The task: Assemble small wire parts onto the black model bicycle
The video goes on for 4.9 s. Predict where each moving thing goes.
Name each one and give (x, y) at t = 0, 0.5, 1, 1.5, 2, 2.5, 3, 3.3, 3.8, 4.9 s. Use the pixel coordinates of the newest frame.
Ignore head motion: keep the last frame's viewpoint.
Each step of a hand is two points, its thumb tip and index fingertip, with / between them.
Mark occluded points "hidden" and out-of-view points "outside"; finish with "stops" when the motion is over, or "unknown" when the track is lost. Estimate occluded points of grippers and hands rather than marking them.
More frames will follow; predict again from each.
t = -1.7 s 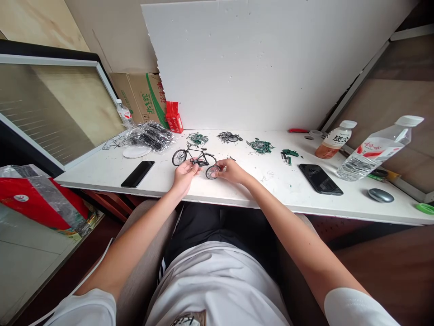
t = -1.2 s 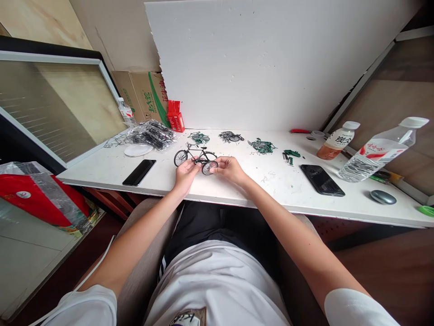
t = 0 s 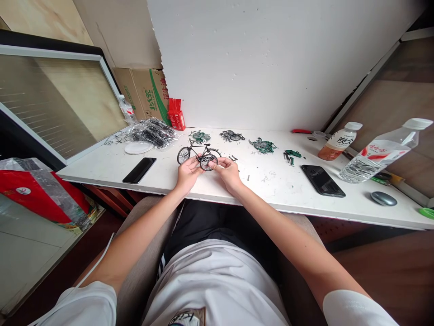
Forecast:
left hand: (207, 166)/(201, 154) (202, 163)/(202, 155) (200, 158)/(200, 155) (201, 160)/(199, 156) (202, 161)/(200, 156) (200, 159)/(198, 156) (199, 161)/(197, 157) stops
right hand: (208, 163)/(214, 162) (209, 162)/(219, 160) (208, 162)/(219, 161) (206, 167)/(207, 164) (206, 167)/(205, 166) (205, 166)/(205, 166) (204, 165)/(206, 169) (205, 163)/(209, 166) (206, 166)/(216, 159) (209, 163)/(220, 158)

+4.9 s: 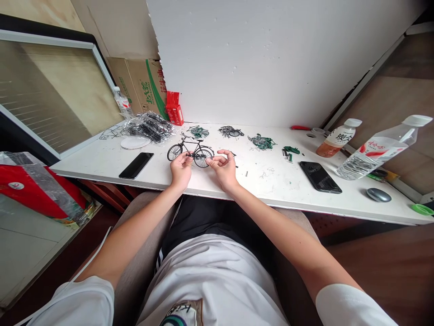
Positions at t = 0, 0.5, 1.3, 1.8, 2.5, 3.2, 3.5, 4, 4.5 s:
black model bicycle: (191, 151) (190, 152) (194, 152) (193, 152) (193, 152) (205, 150) (202, 155) (197, 153) (197, 154)
small spoked bicycle wheel: (202, 158) (203, 158) (206, 158) (205, 158) (206, 158) (214, 156) (207, 162) stops
left hand: (194, 155)/(191, 153) (194, 155)/(192, 153) (198, 157)/(198, 152) (194, 158)/(196, 154) (196, 158)/(196, 153) (202, 167)/(205, 158) (200, 153)/(204, 160) (204, 160)/(203, 156) (204, 161)/(203, 155)
right hand: (207, 159)/(219, 154) (209, 157)/(219, 153) (206, 160)/(218, 155) (208, 158)/(220, 154) (208, 158)/(220, 152) (214, 159)/(212, 152) (212, 164)/(204, 157) (218, 157)/(213, 148) (210, 160)/(210, 156)

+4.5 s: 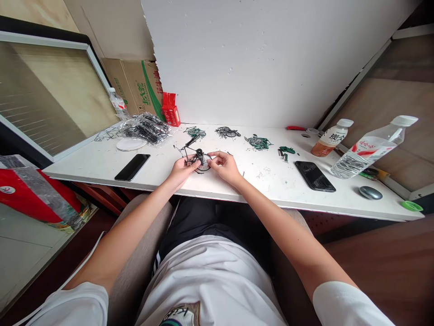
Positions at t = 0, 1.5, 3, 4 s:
right hand: (207, 160)/(208, 156) (205, 162)/(204, 163) (205, 164)/(207, 165) (220, 151)/(219, 156)

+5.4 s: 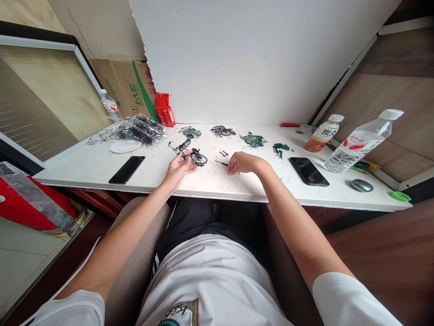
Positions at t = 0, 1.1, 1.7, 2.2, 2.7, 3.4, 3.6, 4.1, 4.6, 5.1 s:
thin silver axle pin: hidden (229, 174) (229, 174) (229, 174) (227, 174) (212, 164) (213, 161) (214, 162) (210, 167) (209, 168)
left hand: (192, 156)/(191, 152) (194, 160)/(192, 157) (196, 161)/(194, 158) (197, 161)/(193, 157) (197, 162)/(194, 159) (197, 161)/(193, 157) (198, 161)/(194, 158) (202, 167)/(196, 158) stops

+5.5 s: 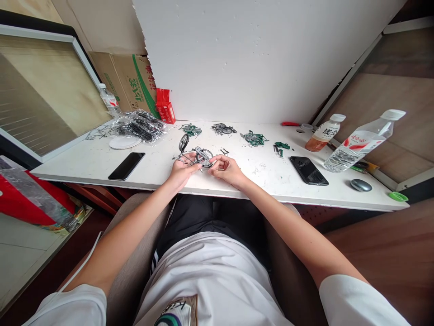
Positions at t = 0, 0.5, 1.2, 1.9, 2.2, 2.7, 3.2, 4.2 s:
right hand: (210, 172)/(210, 163) (210, 173)/(209, 161) (209, 167)/(215, 160) (207, 166)/(212, 161) (207, 166)/(211, 162) (207, 167)/(212, 164) (207, 167)/(210, 164) (226, 159)/(229, 159)

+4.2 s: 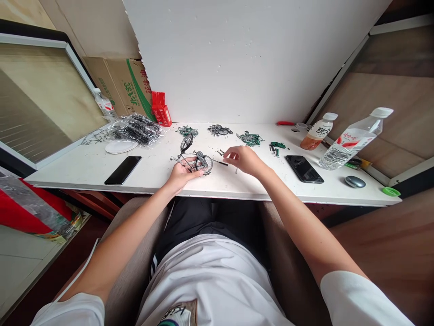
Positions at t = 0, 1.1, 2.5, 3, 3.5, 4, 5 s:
tiny dark metal sleeve: (236, 171) hidden (210, 168) (209, 169) (208, 169) hidden hidden
right hand: (222, 161)/(225, 160) (234, 167)/(233, 166) (208, 166)/(211, 166) (208, 166)/(210, 168) (208, 166)/(212, 171) (209, 162)/(214, 172) (210, 166)/(211, 170)

